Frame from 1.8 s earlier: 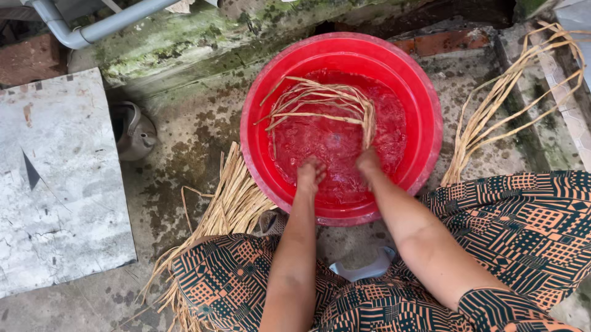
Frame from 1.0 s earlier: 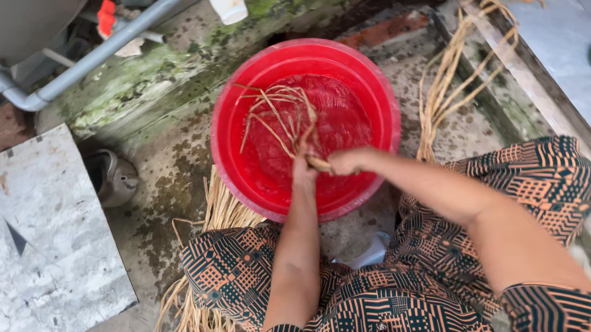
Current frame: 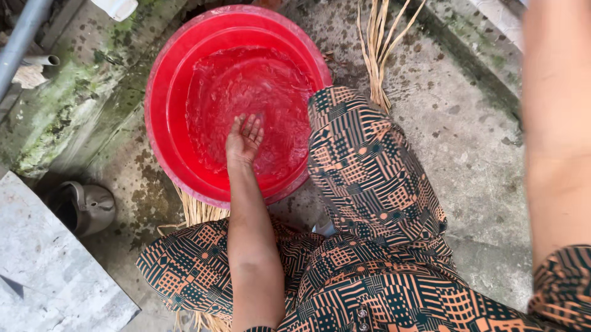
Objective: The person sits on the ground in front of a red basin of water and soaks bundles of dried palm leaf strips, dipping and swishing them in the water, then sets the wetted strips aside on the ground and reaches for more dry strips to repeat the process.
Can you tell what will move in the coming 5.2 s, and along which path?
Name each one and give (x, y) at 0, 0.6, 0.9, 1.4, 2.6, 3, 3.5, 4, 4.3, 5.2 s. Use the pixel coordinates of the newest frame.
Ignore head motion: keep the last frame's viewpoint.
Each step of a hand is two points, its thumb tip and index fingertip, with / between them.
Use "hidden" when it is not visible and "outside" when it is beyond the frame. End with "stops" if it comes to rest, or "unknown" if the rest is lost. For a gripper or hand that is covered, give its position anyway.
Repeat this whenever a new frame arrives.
bundle of dried palm leaf strips: (358, 29) (388, 46) (384, 23) hidden hidden hidden hidden hidden hidden hidden
bundle of dried palm leaf strips: hidden hidden hidden hidden (205, 223) (168, 244) (137, 239) (102, 226) (76, 218) (135, 173)
left hand: (234, 109)/(244, 106) (234, 134)/(239, 128) (186, 112)/(193, 104) (82, 197)/(85, 191) (214, 214)/(199, 218) (172, 238)/(168, 244) (128, 227)/(129, 223) (79, 211)/(84, 205) (21, 200)/(34, 191) (65, 129)/(80, 137)
right hand: outside (369, 83)/(401, 55) (366, 56)/(365, 51) (272, 45)/(257, 38) (314, 91)/(301, 77) (303, 91)/(288, 77) (294, 92)/(278, 77) (285, 103)/(266, 93) (248, 112)/(232, 104) (255, 25)/(256, 31)

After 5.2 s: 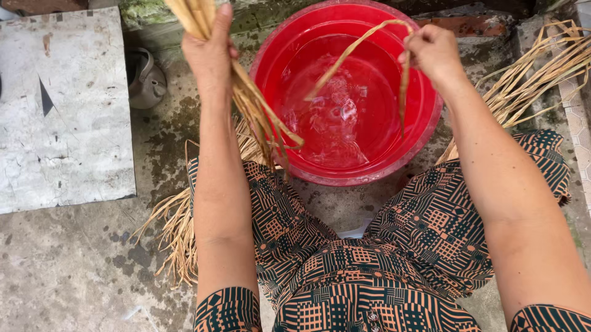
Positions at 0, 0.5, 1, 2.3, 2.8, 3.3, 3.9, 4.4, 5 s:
bundle of dried palm leaf strips: (240, 83) (312, 77) (301, 88) (298, 78) (318, 88) (339, 84) (340, 64) (341, 66) (315, 65)
single dried palm leaf strip: (377, 29) (339, 64) hidden hidden hidden hidden hidden hidden hidden
left hand: (226, 9)/(225, 24) (328, 44)/(331, 42) (328, 83)/(332, 55) (325, 132)/(327, 116) (317, 135)/(317, 120) (324, 129)/(316, 132) (330, 90)/(356, 89) (328, 93)/(349, 93) (310, 93)/(332, 88)
right hand: (409, 40)/(404, 45) (349, 86)/(347, 73) (347, 94)/(352, 49) (326, 146)/(327, 137) (340, 149)/(338, 145) (335, 138)/(335, 138) (338, 97)/(346, 85) (334, 96)/(338, 90) (319, 101)/(320, 85)

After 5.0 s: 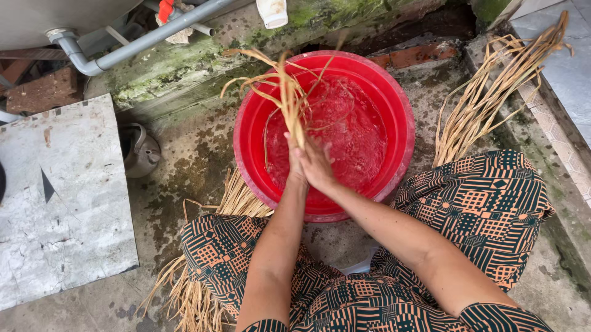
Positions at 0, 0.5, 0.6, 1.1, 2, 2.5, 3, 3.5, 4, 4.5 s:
bundle of dried palm leaf strips: (292, 113) (305, 116) (325, 114) (298, 120) (306, 126) (316, 131) (330, 124) (313, 131) (321, 133) (316, 136)
left hand: (292, 138)/(312, 129) (326, 134)/(332, 143) (342, 146)/(343, 147) (292, 133)/(315, 129) (301, 133)/(322, 134) (327, 134)/(331, 143) (307, 128)/(332, 129) (306, 133)/(327, 130) (328, 138)/(334, 148) (312, 127)/(330, 126)
right hand: (301, 144)/(300, 129) (325, 127)/(317, 135) (329, 128)/(319, 138) (305, 145)/(304, 140) (313, 137)/(312, 127) (325, 123)/(314, 133) (321, 128)/(322, 132) (318, 136)/(314, 122) (325, 120)/(317, 120) (308, 133)/(314, 119)

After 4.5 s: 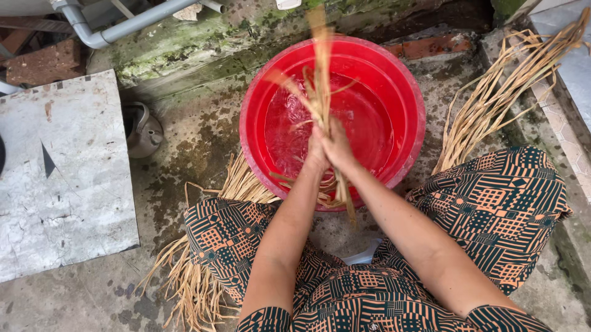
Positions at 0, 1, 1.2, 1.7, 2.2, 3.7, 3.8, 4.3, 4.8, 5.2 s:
bundle of dried palm leaf strips: (323, 124) (338, 139) (365, 145) (369, 141) (349, 132) (289, 122) (288, 128) (286, 134) (291, 130) (294, 128)
left hand: (320, 115)/(337, 115) (346, 126)/(356, 143) (365, 136)/(367, 152) (373, 141)/(373, 151) (355, 131)/(361, 140) (252, 78)/(261, 82) (265, 106)/(255, 121) (329, 158)/(327, 170) (330, 168)/(333, 174) (328, 163)/(333, 164)
right hand: (315, 120)/(323, 106) (342, 110)/(332, 115) (367, 93)/(358, 106) (380, 94)/(373, 91) (409, 83)/(383, 88) (396, 92)/(373, 99) (382, 105)/(371, 113) (323, 167)/(327, 168) (327, 169)/(330, 171) (324, 170)/(324, 171)

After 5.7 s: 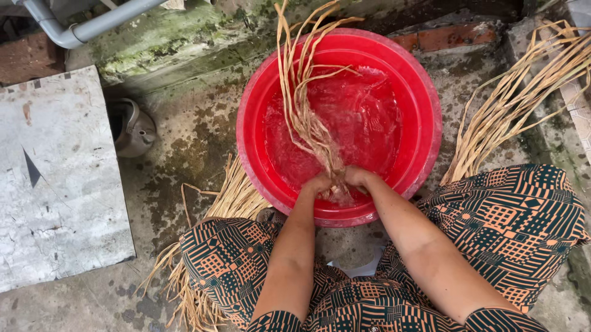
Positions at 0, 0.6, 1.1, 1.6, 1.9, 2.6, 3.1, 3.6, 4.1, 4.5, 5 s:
bundle of dried palm leaf strips: (303, 115) (302, 115) (303, 115) (323, 124) (320, 130) (332, 128) (292, 126) (281, 128) (330, 138) (296, 138) (257, 132)
left hand: (345, 177)/(342, 179) (322, 153)/(327, 156) (334, 154)/(337, 161) (347, 150)/(335, 151) (325, 157)/(308, 149) (344, 150)/(337, 147) (303, 147)/(302, 145) (294, 135)/(294, 139) (337, 170)/(337, 162) (302, 172)/(303, 151) (270, 138)/(275, 134)
right hand: (331, 175)/(341, 177) (337, 158)/(338, 154) (311, 190)/(310, 180) (336, 125)/(332, 137) (326, 126)/(323, 136) (349, 132)/(341, 136) (415, 92)/(414, 98) (347, 123)/(326, 138) (357, 116)/(351, 119) (416, 94)/(410, 100) (357, 114)/(346, 119)

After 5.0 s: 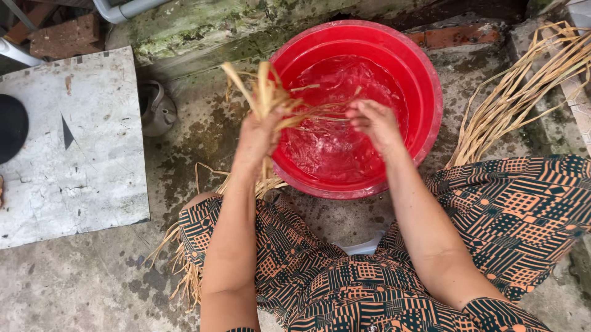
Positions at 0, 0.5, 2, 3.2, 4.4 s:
bundle of dried palm leaf strips: (270, 106) (344, 126) (335, 128) (337, 142) (348, 135)
left hand: (281, 110)/(287, 110) (356, 146)/(351, 147) (350, 155)/(339, 157) (357, 172)/(344, 172) (359, 163)/(352, 177)
right hand: (364, 100)/(353, 106) (352, 107)/(342, 110) (335, 124)/(333, 128) (327, 141)/(323, 135) (344, 120)/(336, 118)

